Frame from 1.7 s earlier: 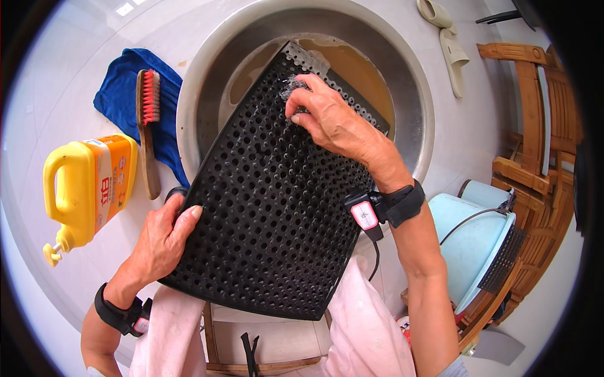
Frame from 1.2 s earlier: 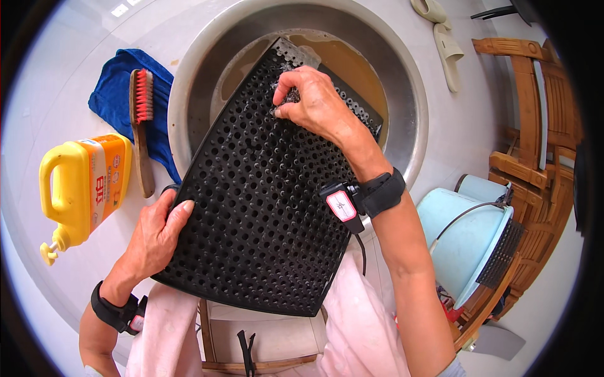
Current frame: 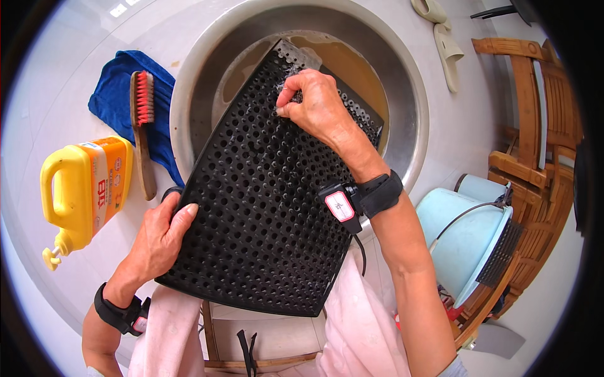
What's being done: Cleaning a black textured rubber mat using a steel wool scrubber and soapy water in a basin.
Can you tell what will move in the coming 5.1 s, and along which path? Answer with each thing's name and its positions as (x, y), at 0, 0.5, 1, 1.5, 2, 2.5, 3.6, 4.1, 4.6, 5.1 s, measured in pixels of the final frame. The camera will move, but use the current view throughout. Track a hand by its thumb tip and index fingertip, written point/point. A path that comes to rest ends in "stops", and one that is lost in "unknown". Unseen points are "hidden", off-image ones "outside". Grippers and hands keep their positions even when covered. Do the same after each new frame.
steel wool scrubber: (295, 93) (288, 89) (281, 84) (295, 92) (279, 86) (292, 97) (287, 98) (288, 100) (281, 93) (280, 88)
right hand: (280, 112)/(284, 104) (279, 109)/(282, 103) (271, 108)/(276, 100) (288, 114)/(290, 102) (277, 110)/(280, 105) (280, 105)/(286, 101) (274, 118)/(277, 111) (282, 126)/(282, 110) (278, 124)/(279, 114) (281, 119)/(280, 110)

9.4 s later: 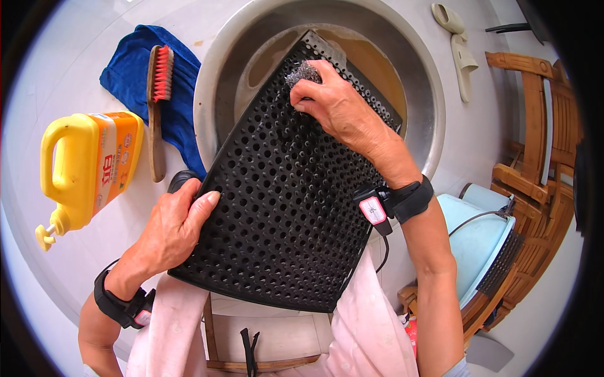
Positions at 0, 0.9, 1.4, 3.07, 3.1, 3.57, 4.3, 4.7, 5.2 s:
steel wool scrubber: (304, 77) (311, 86) (297, 89) (304, 90) (310, 87) (314, 89) (296, 76) stops
right hand: (301, 105)/(299, 101) (306, 116)/(300, 104) (305, 111)/(295, 108) (309, 112)/(293, 111) (313, 113)/(297, 110) (313, 121)/(302, 106) (289, 107)/(289, 94) (293, 105)/(293, 94) (294, 111)/(292, 98)

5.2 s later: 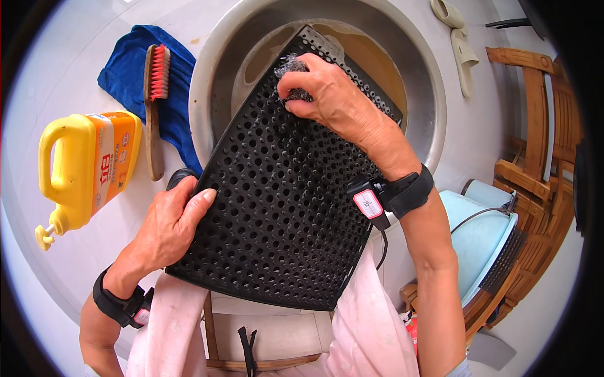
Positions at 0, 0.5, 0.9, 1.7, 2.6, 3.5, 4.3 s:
steel wool scrubber: (293, 73) (299, 70) (293, 77) (304, 81) (293, 73) (318, 75) (278, 61)
right hand: (291, 107)/(288, 94) (296, 102)/(288, 91) (291, 104)/(285, 93) (300, 106)/(295, 98) (288, 96)/(286, 90) (298, 94)/(303, 83) (275, 91)/(279, 83)

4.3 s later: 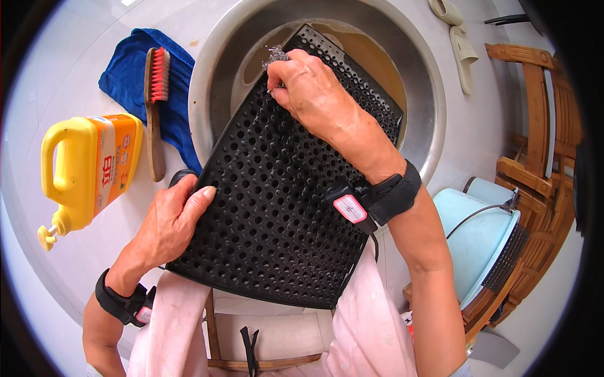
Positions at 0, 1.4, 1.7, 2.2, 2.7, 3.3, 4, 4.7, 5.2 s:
steel wool scrubber: (277, 61) (270, 58) (270, 58) (273, 58) (272, 53) (264, 70) (254, 93) (273, 102) (321, 84)
left hand: (209, 187)/(191, 203) (209, 185)/(189, 199) (209, 185)/(190, 199) (209, 184)/(190, 201) (209, 185)/(192, 200) (204, 191)/(184, 204) (208, 187)/(190, 200) (210, 191)/(192, 206) (205, 193)/(189, 190)
right hand: (275, 91)/(278, 82) (263, 91)/(269, 86) (267, 90)/(272, 86) (261, 91)/(267, 82) (269, 83)/(271, 73) (357, 76)/(358, 59) (264, 98)/(265, 92) (283, 91)/(274, 91) (315, 86)/(308, 79)

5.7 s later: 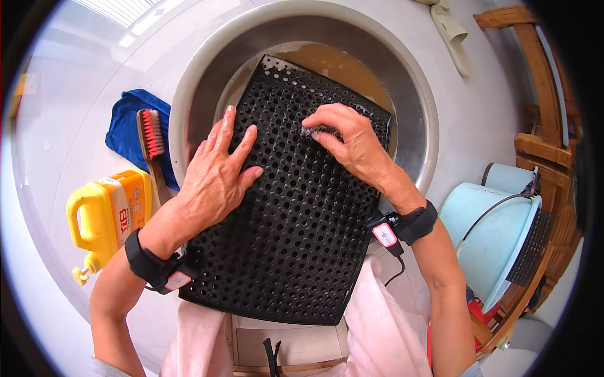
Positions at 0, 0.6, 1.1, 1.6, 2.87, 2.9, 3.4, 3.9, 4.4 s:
steel wool scrubber: (319, 132) (304, 138) (290, 145) (302, 132) (289, 133) (288, 133) (316, 136) (311, 144) (305, 153)
left hand: (248, 170)/(250, 131) (250, 170)/(267, 137) stops
right hand: (317, 136)/(311, 121) (297, 143)/(293, 140) (291, 148)/(290, 141) (293, 141)/(298, 131) (286, 138)/(293, 127) (285, 140)/(293, 127) (301, 134)/(306, 127) (287, 134)/(293, 124) (300, 150)/(302, 143)

